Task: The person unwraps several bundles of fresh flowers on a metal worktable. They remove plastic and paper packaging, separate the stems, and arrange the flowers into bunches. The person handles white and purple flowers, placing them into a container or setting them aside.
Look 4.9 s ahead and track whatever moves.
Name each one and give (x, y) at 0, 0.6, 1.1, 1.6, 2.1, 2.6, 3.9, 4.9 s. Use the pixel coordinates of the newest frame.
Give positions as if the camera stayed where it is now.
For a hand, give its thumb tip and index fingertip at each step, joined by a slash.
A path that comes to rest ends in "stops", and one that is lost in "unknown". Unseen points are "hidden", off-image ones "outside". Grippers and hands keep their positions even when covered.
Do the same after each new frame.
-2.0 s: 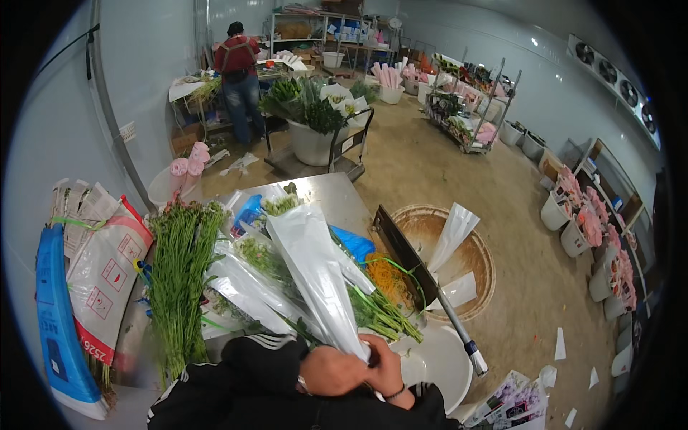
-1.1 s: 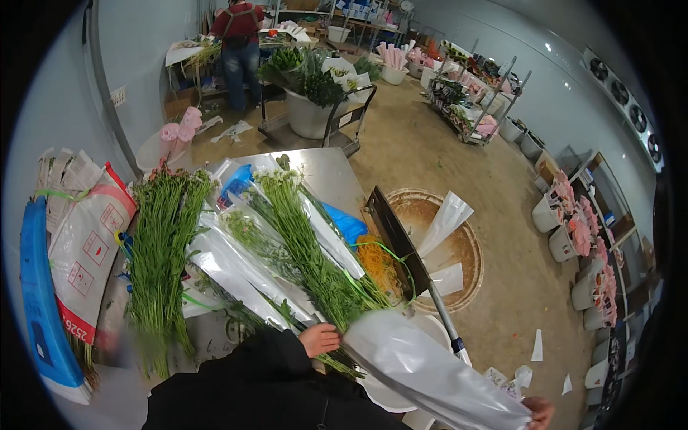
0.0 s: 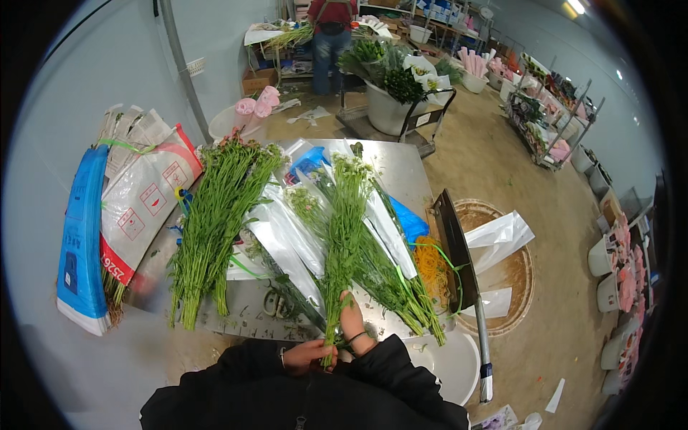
white flower bunch: (344, 242) (339, 244) (348, 239) (371, 252) (367, 248) (353, 242) (363, 249) (363, 246)
left hand: (330, 348)/(336, 352) (327, 346)/(327, 346) (329, 352)/(328, 336) (330, 353)/(323, 338) (333, 352)/(331, 349) (330, 349)/(334, 343) (327, 352)/(323, 339) (327, 351)/(326, 342)
right hand: (343, 292)/(336, 296) (352, 321)/(351, 324) (342, 325)/(343, 316) (343, 316)/(356, 311) (352, 290)/(354, 294) (338, 335)/(340, 336) (327, 338)/(331, 334) (342, 311)/(347, 302)

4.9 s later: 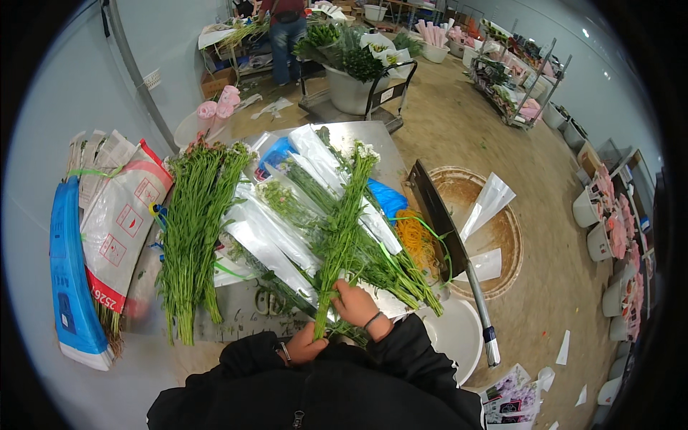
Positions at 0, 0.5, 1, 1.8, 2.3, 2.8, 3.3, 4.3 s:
white flower bunch: (344, 230) (343, 227) (344, 229) (343, 229) (341, 227) (336, 227) stops
left hand: (326, 341)/(324, 332) (320, 336)/(321, 332) (322, 337)/(322, 329) (324, 337)/(322, 331) (320, 329)/(319, 327) (297, 320)/(292, 334) (288, 327)/(287, 339) (306, 330)/(306, 338)
right hand: (334, 298)/(337, 288) (480, 238)/(506, 222) (338, 282)/(340, 278) (327, 289)/(336, 286) (340, 311)/(344, 307) (369, 280)/(388, 260) (320, 275)/(314, 277) (319, 298)/(321, 290)

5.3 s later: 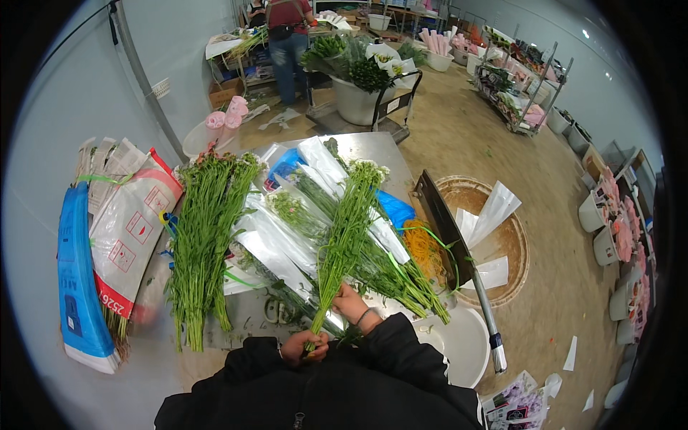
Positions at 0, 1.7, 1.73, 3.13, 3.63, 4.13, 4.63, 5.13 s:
white flower bunch: (345, 241) (358, 251) (358, 251) (367, 249) (369, 247) (366, 251) (255, 232) (169, 242)
left hand: (318, 338)/(316, 347) (330, 344)/(327, 312) (330, 344)/(325, 313) (330, 337)/(333, 341) (333, 342)/(330, 344) (348, 318)/(349, 322) (257, 320)/(252, 312) (196, 314)/(181, 302)
right hand: (328, 298)/(323, 287) (323, 355)/(325, 354) (327, 347)/(328, 346) (341, 325)/(342, 327) (346, 302)/(356, 296) (508, 262)/(527, 248) (474, 289)/(490, 278) (468, 289)/(482, 279)

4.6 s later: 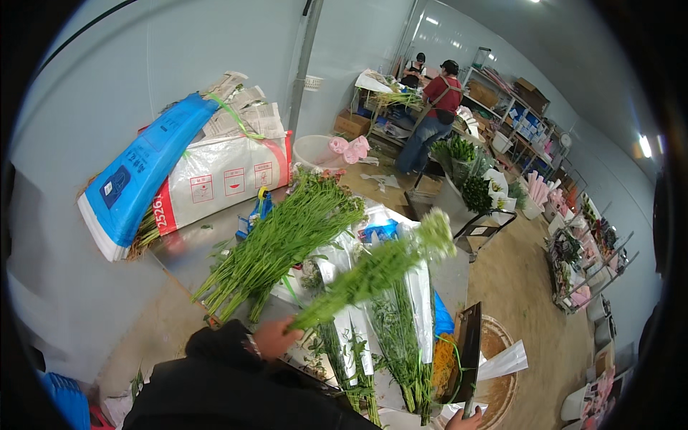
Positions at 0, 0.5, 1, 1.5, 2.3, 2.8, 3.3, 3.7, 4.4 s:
white flower bunch: (365, 274) (278, 224) (287, 225) (280, 227) stops
dark purple flower bunch: (353, 328) (353, 328) (353, 328) (359, 314) (429, 308) (405, 249) (479, 215) (512, 248) outside
white and clear plastic sleeve: (349, 317) (349, 317) (349, 317) (358, 301) (431, 289) (404, 221) (470, 226) (477, 272) (426, 419)
left hand: (302, 334)/(297, 324) (239, 289)/(234, 269) (230, 289)/(225, 267) (222, 297)/(224, 272) (314, 341)/(321, 326) (397, 318)/(407, 311) (420, 369)/(424, 358) (369, 370)/(370, 364) (344, 350)/(354, 333)
right hand: (460, 410)/(478, 408) (456, 408)/(470, 406) (398, 402)/(406, 394) (364, 402)/(377, 394) (379, 405)/(385, 400) (359, 397)/(363, 387) (398, 376)/(390, 367) (465, 353)/(456, 335) outside

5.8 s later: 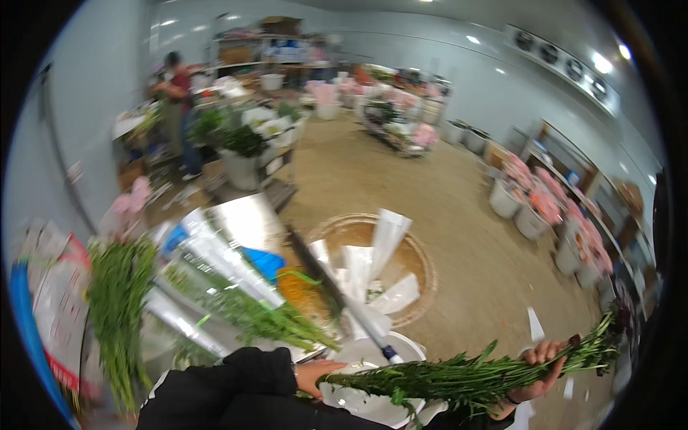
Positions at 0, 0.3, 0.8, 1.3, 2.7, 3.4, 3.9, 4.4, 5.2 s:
dark purple flower bunch: (473, 378) (387, 314) (203, 276) (213, 301) (217, 289) (215, 293) (212, 297) (203, 298) (207, 303)
left hand: (325, 396)/(346, 365) (284, 396)/(286, 382) (205, 390)/(212, 391) (216, 385)/(226, 389) (218, 404)/(202, 373) (219, 405)/(201, 373) (224, 400)/(217, 379) (217, 388)/(216, 380) (185, 406)/(175, 382)
right hand: (564, 358)/(557, 349) (474, 224)/(459, 224) (262, 261)/(253, 265) (218, 343)/(221, 345) (214, 321)/(225, 324) (214, 336)/(221, 335) (228, 361)/(237, 368) (256, 395)/(253, 368) (184, 288)/(179, 285)

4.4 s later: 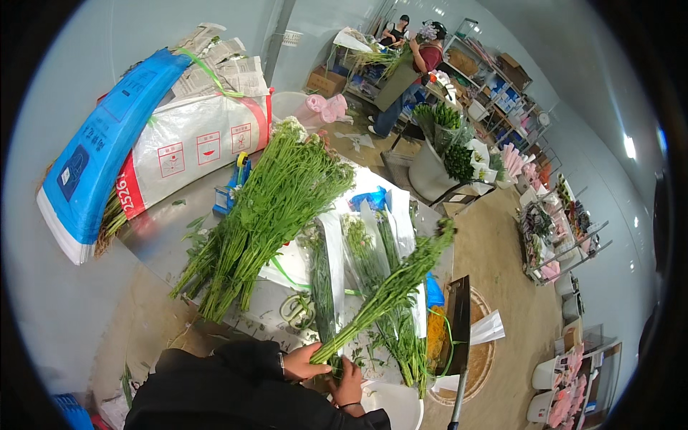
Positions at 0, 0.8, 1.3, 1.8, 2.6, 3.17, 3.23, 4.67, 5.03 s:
dark purple flower bunch: (389, 290) (396, 303) (305, 223) (328, 224) stops
pale lilac flower bunch: (324, 290) (324, 290) (353, 292) (381, 336) (382, 307) (384, 301) (387, 301) (384, 367) (418, 381)
clear plastic sleeve with white back: (329, 267) (329, 267) (351, 270) (373, 308) (388, 278) (388, 280) (390, 280) (386, 283) (451, 246)
left hand: (330, 368)/(330, 358) (281, 362)/(287, 333) (277, 313)/(269, 286) (329, 370)/(333, 356) (376, 361)/(377, 343) (377, 357)/(374, 348) (378, 355)/(375, 348) (378, 279)/(389, 296) (440, 225)/(448, 231)
right hand: (331, 380)/(352, 360) (421, 294)/(405, 278) (366, 338)/(388, 319) (413, 426)/(412, 424) (372, 405)/(368, 393) (364, 403)/(369, 391) (368, 405)/(373, 394) outside outside

